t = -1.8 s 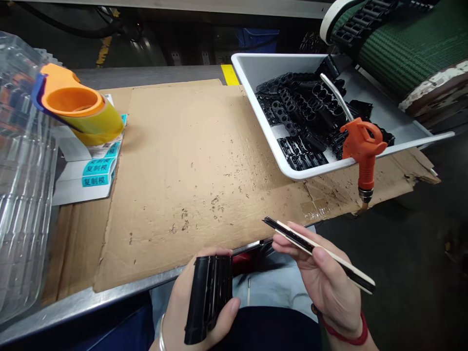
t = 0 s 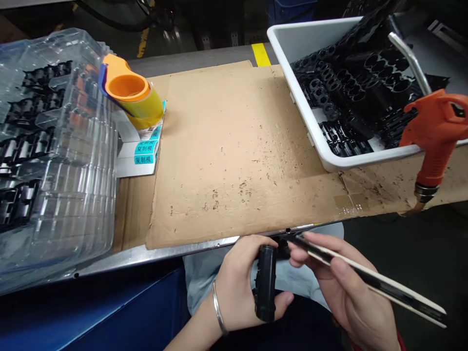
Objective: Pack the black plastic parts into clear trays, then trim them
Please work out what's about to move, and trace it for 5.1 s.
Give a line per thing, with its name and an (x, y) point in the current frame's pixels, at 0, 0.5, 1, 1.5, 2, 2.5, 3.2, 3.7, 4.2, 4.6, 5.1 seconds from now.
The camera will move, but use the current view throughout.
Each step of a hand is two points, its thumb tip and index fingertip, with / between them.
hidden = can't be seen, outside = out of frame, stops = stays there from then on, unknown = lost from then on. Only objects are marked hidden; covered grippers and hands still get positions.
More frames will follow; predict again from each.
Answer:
cream-handled utility knife: (369, 278) (369, 300) (368, 304) (370, 294) (371, 300) (366, 303) (394, 293) (356, 248) (334, 256) (330, 255) (334, 252)
black slotted plastic part: (266, 283) (274, 297) (273, 297) (262, 291) (262, 273) (265, 280) (269, 282) (258, 259) (268, 262) (271, 266) (273, 268)
left hand: (289, 297)/(280, 250) (300, 312)/(291, 264) (299, 314)/(292, 265) (306, 331)/(284, 249) (237, 263)/(276, 254) (241, 264)/(278, 254) (234, 288)/(266, 241) (228, 225)/(290, 229) (243, 226)/(295, 229) (248, 228)/(297, 236) (253, 230)/(312, 256)
right hand: (332, 258)/(310, 240) (312, 272)/(309, 274) (312, 283)/(309, 286) (329, 279)/(324, 284) (328, 268)/(328, 272) (328, 271)/(328, 275) (361, 263)/(361, 264) (329, 238)/(324, 254) (304, 245)/(311, 270) (301, 246)/(307, 271) (302, 249)/(311, 277)

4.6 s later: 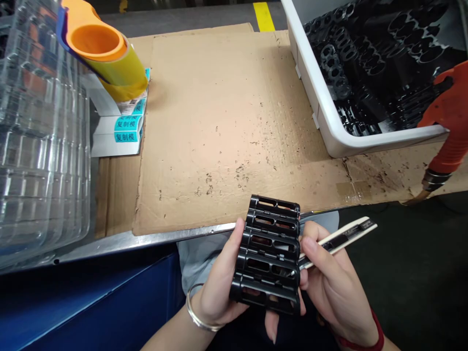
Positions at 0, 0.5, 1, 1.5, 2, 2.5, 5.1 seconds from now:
cream-handled utility knife: (335, 244) (339, 241) (340, 297) (334, 300) (352, 295) hidden outside
black slotted plastic part: (268, 254) (270, 257) (249, 242) (249, 245) (250, 245) (250, 245) hidden
left hand: (245, 214)/(297, 223) (250, 217)/(313, 244) (222, 229)/(283, 241) (223, 245)/(294, 267) (224, 243)/(287, 251) (220, 243)/(288, 274) (252, 40)/(241, 48)
right hand: (302, 235)/(308, 260) (304, 238)/(312, 266) (325, 285)/(309, 280) (314, 283)/(298, 283) (318, 270)/(304, 274) unknown

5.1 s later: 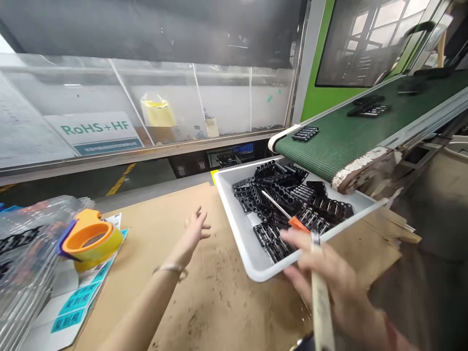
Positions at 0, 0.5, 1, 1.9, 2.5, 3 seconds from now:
cream-handled utility knife: (320, 297) (300, 202) outside outside outside outside
left hand: (204, 210)/(201, 207) (264, 316)/(243, 252) outside/(211, 339) outside outside outside
right hand: (287, 254)/(294, 260) (287, 182)/(295, 191) unknown

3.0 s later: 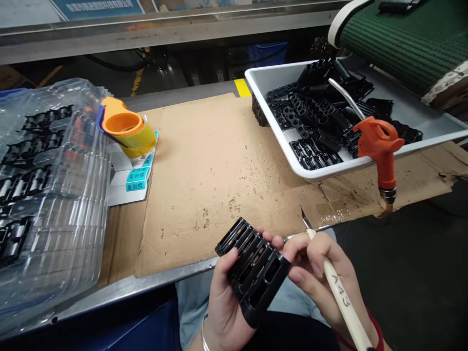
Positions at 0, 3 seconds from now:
cream-handled utility knife: (336, 285) (389, 307)
black slotted plastic part: (252, 270) (262, 299)
left hand: (241, 245)/(259, 235) (280, 306)/(268, 277)
right hand: (291, 270)/(316, 280) (343, 282)/(337, 295)

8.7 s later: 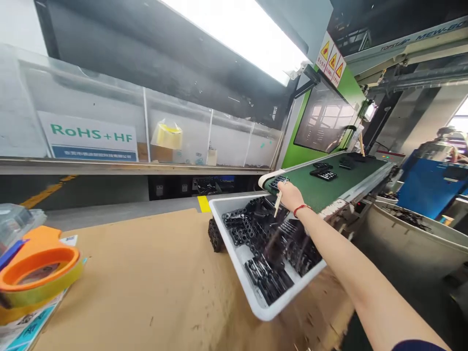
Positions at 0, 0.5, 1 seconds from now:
black slotted plastic part: (277, 183) (273, 185) outside

